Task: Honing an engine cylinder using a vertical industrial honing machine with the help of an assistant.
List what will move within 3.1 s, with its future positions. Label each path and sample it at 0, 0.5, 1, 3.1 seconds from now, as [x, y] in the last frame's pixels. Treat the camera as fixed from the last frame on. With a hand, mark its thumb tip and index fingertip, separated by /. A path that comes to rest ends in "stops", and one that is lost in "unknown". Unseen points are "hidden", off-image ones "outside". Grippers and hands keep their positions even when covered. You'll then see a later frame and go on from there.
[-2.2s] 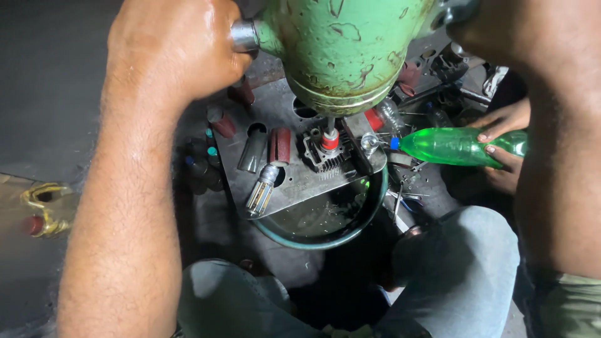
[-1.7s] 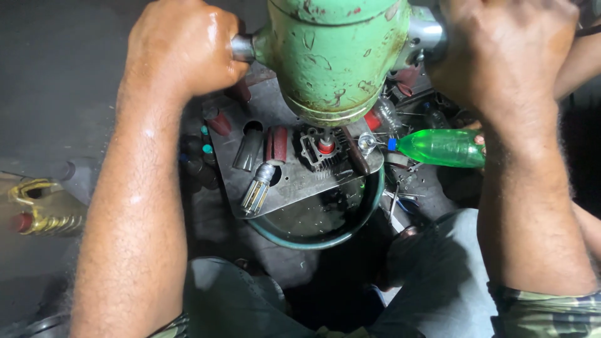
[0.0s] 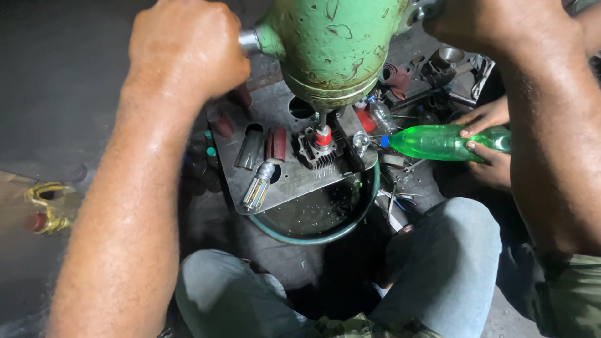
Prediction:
green honing machine: [333, 45] [331, 51] [328, 55] [327, 58]
left hand: [227, 59]/[224, 44] [229, 68]/[226, 49] [232, 80]/[229, 70] [229, 76]/[224, 59]

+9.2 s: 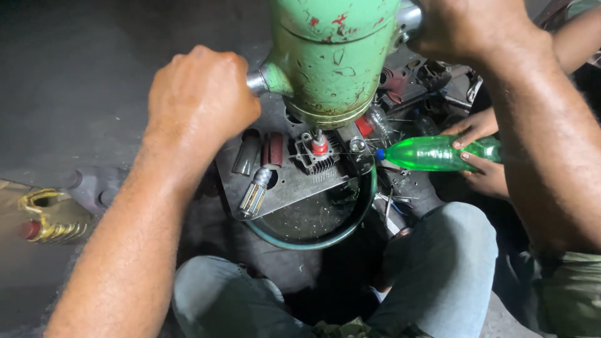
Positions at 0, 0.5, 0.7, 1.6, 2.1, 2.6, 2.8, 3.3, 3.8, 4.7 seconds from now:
green honing machine: [331, 58] [336, 57] [325, 60] [335, 67] [335, 57] [325, 60] [315, 64] [308, 69] [314, 59] [299, 72]
red-topped honing tool: [319, 146] [321, 149] [318, 154] [320, 147] [320, 144] [314, 148] [314, 151] [308, 149] [307, 148] [304, 152]
left hand: [237, 94]/[235, 85] [233, 85]/[227, 71] [228, 90]/[220, 74] [254, 109]/[253, 102] [245, 94]/[241, 83] [228, 88]/[216, 69] [226, 90]/[212, 70] [226, 99]/[219, 90] [227, 103]/[224, 91] [208, 97]/[198, 82]

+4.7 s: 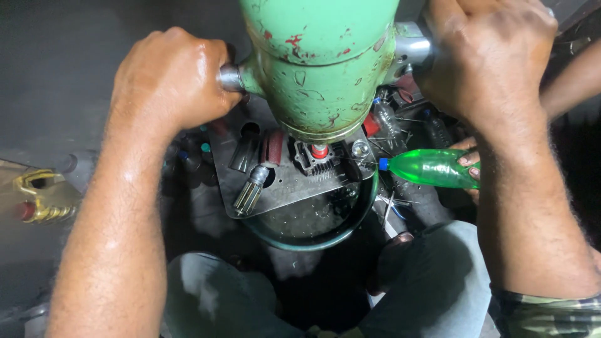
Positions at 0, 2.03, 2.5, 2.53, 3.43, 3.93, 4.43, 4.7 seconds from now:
green honing machine: [321, 68] [350, 51] [349, 49] [348, 49] [421, 24] [241, 45] stops
red-topped honing tool: [319, 151] [334, 136] [337, 135] [336, 134] [362, 140] [366, 141] [369, 142] [371, 142]
left hand: [226, 88]/[217, 72] [283, 88]/[260, 68] [287, 82]/[262, 66] [285, 82]/[260, 65] outside [344, 136]/[333, 106] [375, 159]/[358, 135] [377, 164]/[357, 145]

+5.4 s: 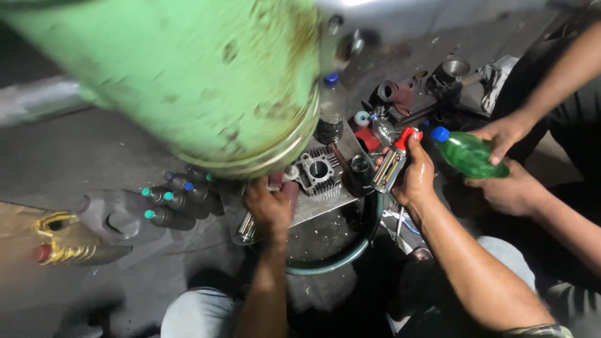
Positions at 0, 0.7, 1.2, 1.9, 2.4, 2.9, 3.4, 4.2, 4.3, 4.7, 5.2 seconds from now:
red-topped honing tool: [394, 160] [343, 205] [353, 157] [337, 196] [330, 180] [332, 164] [331, 146] [348, 148] [351, 149] [358, 149] [327, 135]
grey sandpaper sleeve: hidden [320, 212] [369, 211] [354, 211] [345, 210] [339, 216] [330, 199] hidden hidden hidden [324, 169]
clear bottle of dark oil: [330, 111] [330, 111] [330, 111] [330, 111] [330, 111] [412, 118] [455, 162] [457, 104] [461, 105] [474, 119] [458, 131]
left hand: [277, 192]/[260, 176] [321, 195]/[309, 170] [324, 189]/[335, 176] [352, 219]/[342, 194] [349, 210]/[340, 192] [348, 194]/[338, 174] [346, 176]/[331, 161] [355, 148]/[347, 122] [350, 145]/[343, 123] [340, 171]/[338, 151] [329, 167]/[327, 150]
right hand: [417, 135]/[396, 140] [347, 185]/[333, 185] [348, 155]/[345, 150] [324, 184]/[331, 181] [351, 141]/[362, 128] [382, 127]/[405, 107] [412, 156]/[412, 134] [420, 138]/[431, 126] [419, 139]/[426, 125] [417, 147]/[434, 135] [385, 145]/[396, 125]

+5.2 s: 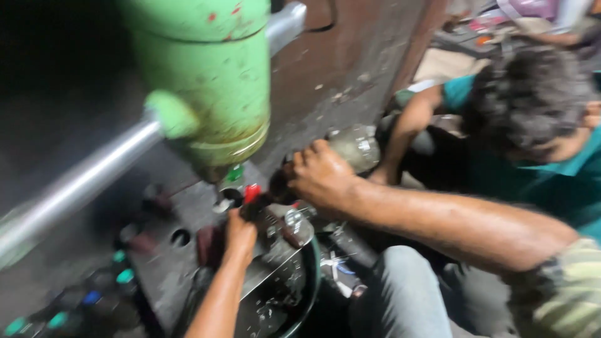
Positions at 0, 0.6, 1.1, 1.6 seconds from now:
clear bottle of dark oil: [333, 160] [336, 156] [342, 143] [344, 143]
left hand: [259, 223]/[255, 208] [273, 220]/[266, 203] [271, 212]/[259, 199] [276, 209]/[269, 198]
right hand: [300, 188]/[304, 172] [313, 180]/[314, 166] [310, 176]/[320, 163] [313, 173]/[320, 160]

